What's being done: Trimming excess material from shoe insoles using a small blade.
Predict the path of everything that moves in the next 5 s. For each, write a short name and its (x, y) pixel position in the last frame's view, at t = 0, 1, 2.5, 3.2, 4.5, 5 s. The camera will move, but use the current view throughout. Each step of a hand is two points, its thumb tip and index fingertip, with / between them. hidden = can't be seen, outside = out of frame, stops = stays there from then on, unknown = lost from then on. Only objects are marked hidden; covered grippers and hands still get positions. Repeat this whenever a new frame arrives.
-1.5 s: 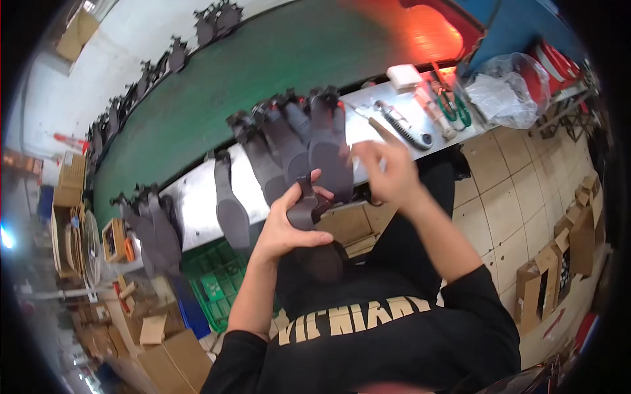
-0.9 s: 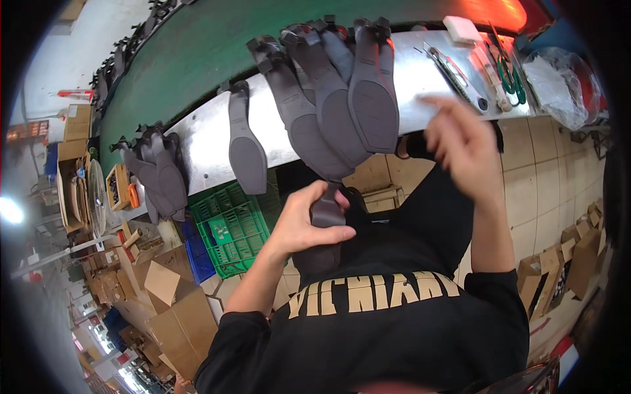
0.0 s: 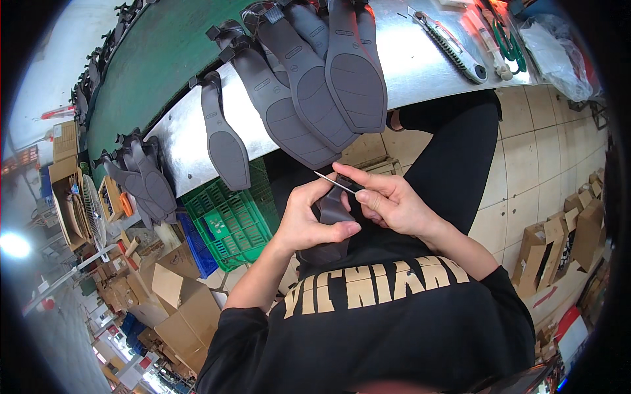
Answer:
dark gray heeled shoe sole: (330, 215) (322, 219) (334, 215) (340, 215) (342, 199) (345, 200)
thin blade tool with wooden handle: (343, 187) (353, 186) (355, 190) (359, 187) (352, 186) (352, 181)
left hand: (354, 229)/(344, 204) (343, 222)/(354, 194) (364, 229)/(354, 207) (369, 230)/(356, 212) (366, 215)/(348, 171) (362, 216)/(345, 181)
right hand: (358, 196)/(338, 164) (371, 196)/(351, 166) (372, 202)/(354, 163) (375, 196)/(355, 173) (368, 192)/(348, 157) (371, 192)/(348, 162)

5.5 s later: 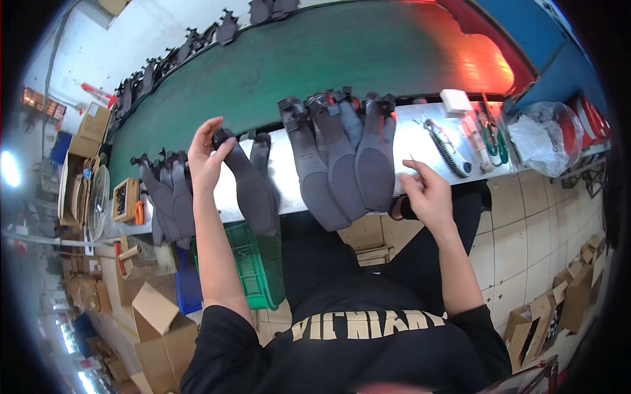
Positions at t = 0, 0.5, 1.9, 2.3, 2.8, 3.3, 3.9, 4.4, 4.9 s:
dark gray heeled shoe sole: (375, 156) (377, 153) (334, 264) (338, 265) (343, 264) (346, 266) (346, 267) (343, 265) (336, 266)
thin blade tool with wooden handle: (416, 173) (399, 148) (353, 250) (356, 245) (360, 241) (363, 240) (362, 242) (360, 239) (356, 240)
left hand: (234, 143)/(223, 122) (252, 140)/(231, 118) (340, 270)/(353, 232) (345, 272)/(354, 230) (353, 276)/(359, 249) (357, 279)/(358, 256) (355, 280)/(357, 257) (349, 276)/(359, 249) (339, 274)/(355, 246)
right hand: (402, 178)/(406, 163) (382, 168)/(394, 154) (368, 260)/(364, 220) (365, 257)/(359, 223) (370, 253)/(361, 225) (372, 252)/(361, 227) (372, 252)/(361, 230) (369, 252)/(358, 228) (366, 249)/(355, 226)

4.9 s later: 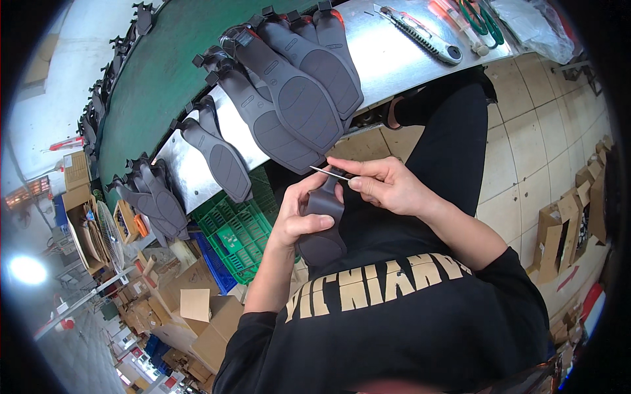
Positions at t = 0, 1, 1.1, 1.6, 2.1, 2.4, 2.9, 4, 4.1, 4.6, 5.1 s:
dark gray heeled shoe sole: (322, 215) (334, 216) (335, 215) (339, 211) (355, 206) (352, 201) (319, 217) (325, 221) (327, 220) (268, 204) (216, 151)
thin blade tool with wooden handle: (337, 175) (344, 175) (345, 175) (346, 175) (357, 173) (353, 178) (341, 189) (334, 179) (339, 171) (363, 150) (305, 66)
left hand: (326, 225)/(340, 182) (347, 228)/(342, 197) (347, 227)/(342, 196) (354, 223)/(347, 192) (368, 220)/(348, 174) (367, 214)/(346, 167) (319, 212)/(347, 171) (323, 214)/(329, 161) (329, 216)/(333, 164) (271, 212)/(251, 130) (203, 132)/(181, 102)
right hand: (352, 184)/(330, 160) (360, 182)/(338, 161) (363, 182)/(339, 163) (362, 184)/(340, 158) (369, 184)/(344, 159) (369, 187)/(345, 156) (359, 197)/(332, 153) (346, 189)/(330, 150) (350, 182)/(332, 151) (367, 158)/(337, 134) (302, 99)/(312, 57)

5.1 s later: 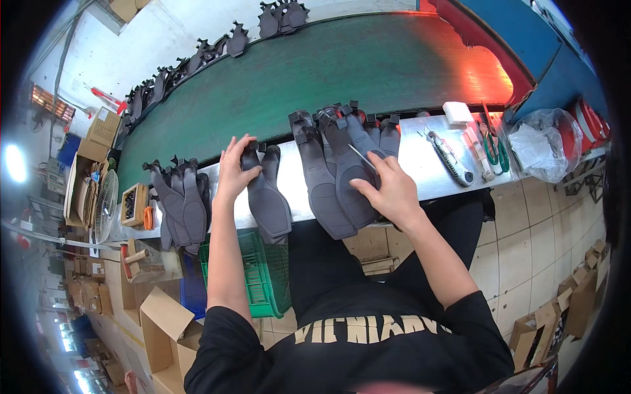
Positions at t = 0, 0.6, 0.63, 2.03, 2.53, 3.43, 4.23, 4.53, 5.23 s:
dark gray heeled shoe sole: (350, 172) (361, 216) (360, 218) (346, 279) (345, 280) (338, 251) (409, 255) (406, 249) (408, 234)
thin blade tool with wooden handle: (367, 161) (402, 217) (404, 219) (364, 257) (364, 255) (397, 240) (434, 257) (428, 249) (425, 241)
left hand: (259, 172)/(254, 139) (356, 210)/(346, 147) (360, 216)/(349, 152) (361, 285)/(361, 265) (359, 287)/(358, 270) (354, 261)/(342, 197) (423, 214)/(432, 200) (419, 209)/(427, 192) (414, 202)/(424, 193)
right hand: (357, 184)/(373, 156) (378, 231)/(380, 217) (379, 236)/(382, 221) (372, 266)/(361, 241) (372, 265)/(360, 242) (380, 250)/(371, 235) (414, 270)/(422, 264) (412, 265)/(418, 255) (416, 254)/(420, 244)

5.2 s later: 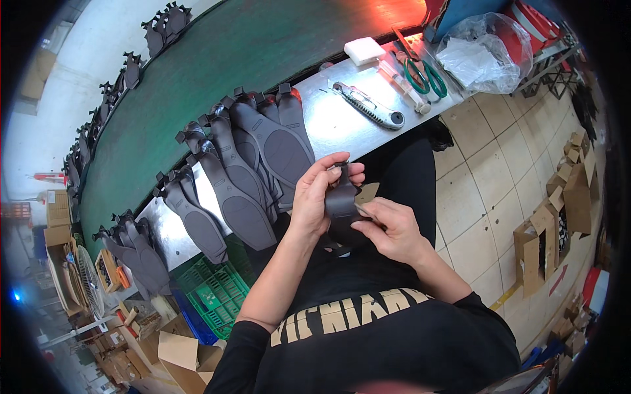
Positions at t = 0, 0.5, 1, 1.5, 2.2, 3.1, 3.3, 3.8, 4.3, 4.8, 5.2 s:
dark gray heeled shoe sole: (342, 209) (345, 217) (340, 228) (350, 233) (355, 231) (353, 231) (352, 231) (353, 231) (340, 231) (326, 253) (311, 245)
thin blade tool with wooden handle: (363, 211) (364, 220) (365, 209) (367, 198) (363, 197) (360, 192) (360, 192) (364, 193) (367, 160) (333, 66) (329, 125)
left hand: (336, 171)/(346, 155) (343, 179)/(350, 162) (329, 194)/(341, 186) (318, 198)/(350, 191) (363, 231)/(349, 187) (361, 228)/(345, 184) (361, 228)/(345, 185) (360, 229)/(344, 185) (352, 233)/(335, 184) (335, 268)/(342, 224) (324, 254)/(322, 218)
right hand: (358, 228)/(358, 216) (357, 236)/(360, 225) (367, 231)/(364, 227) (350, 208)/(343, 198) (354, 206)/(344, 199) (353, 202)/(342, 197) (354, 201)/(342, 196) (353, 202)/(342, 194) (368, 176)/(356, 162) (343, 81)/(345, 70) (338, 88)/(343, 72)

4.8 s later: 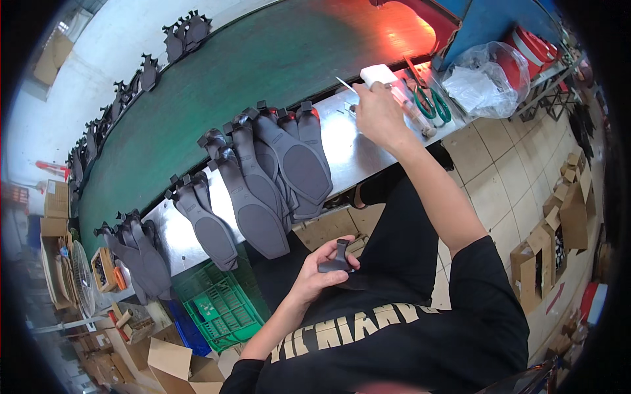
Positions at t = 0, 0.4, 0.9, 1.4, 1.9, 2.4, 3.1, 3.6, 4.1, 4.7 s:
dark gray heeled shoe sole: (337, 262) (322, 255) (323, 255) (329, 255) (330, 257) (330, 258) (329, 255) (328, 260) (323, 257) (335, 251)
thin blade tool with wooden handle: (351, 89) (345, 142) stops
silver utility knife with black grip: (385, 126) (386, 123) (388, 120) (358, 249) (360, 248) (357, 249) (350, 251) (365, 131) (377, 116) (377, 116)
left hand: (347, 276)/(352, 236) (336, 263)/(333, 231) (340, 262)/(333, 233) (345, 264)/(345, 237) (344, 267)/(347, 239) (347, 271)/(346, 240) (346, 259)/(344, 235) (344, 267)/(345, 241) (344, 268)/(325, 225) (355, 260)/(329, 221)
right hand: (358, 104)/(359, 94) (352, 110)/(357, 96) (390, 137)/(393, 113) (362, 256)/(343, 233) (362, 253)/(344, 235) (360, 254)/(342, 237) (361, 253)/(343, 237) (376, 147)/(367, 127) (355, 156)/(356, 157) (335, 233)/(323, 228)

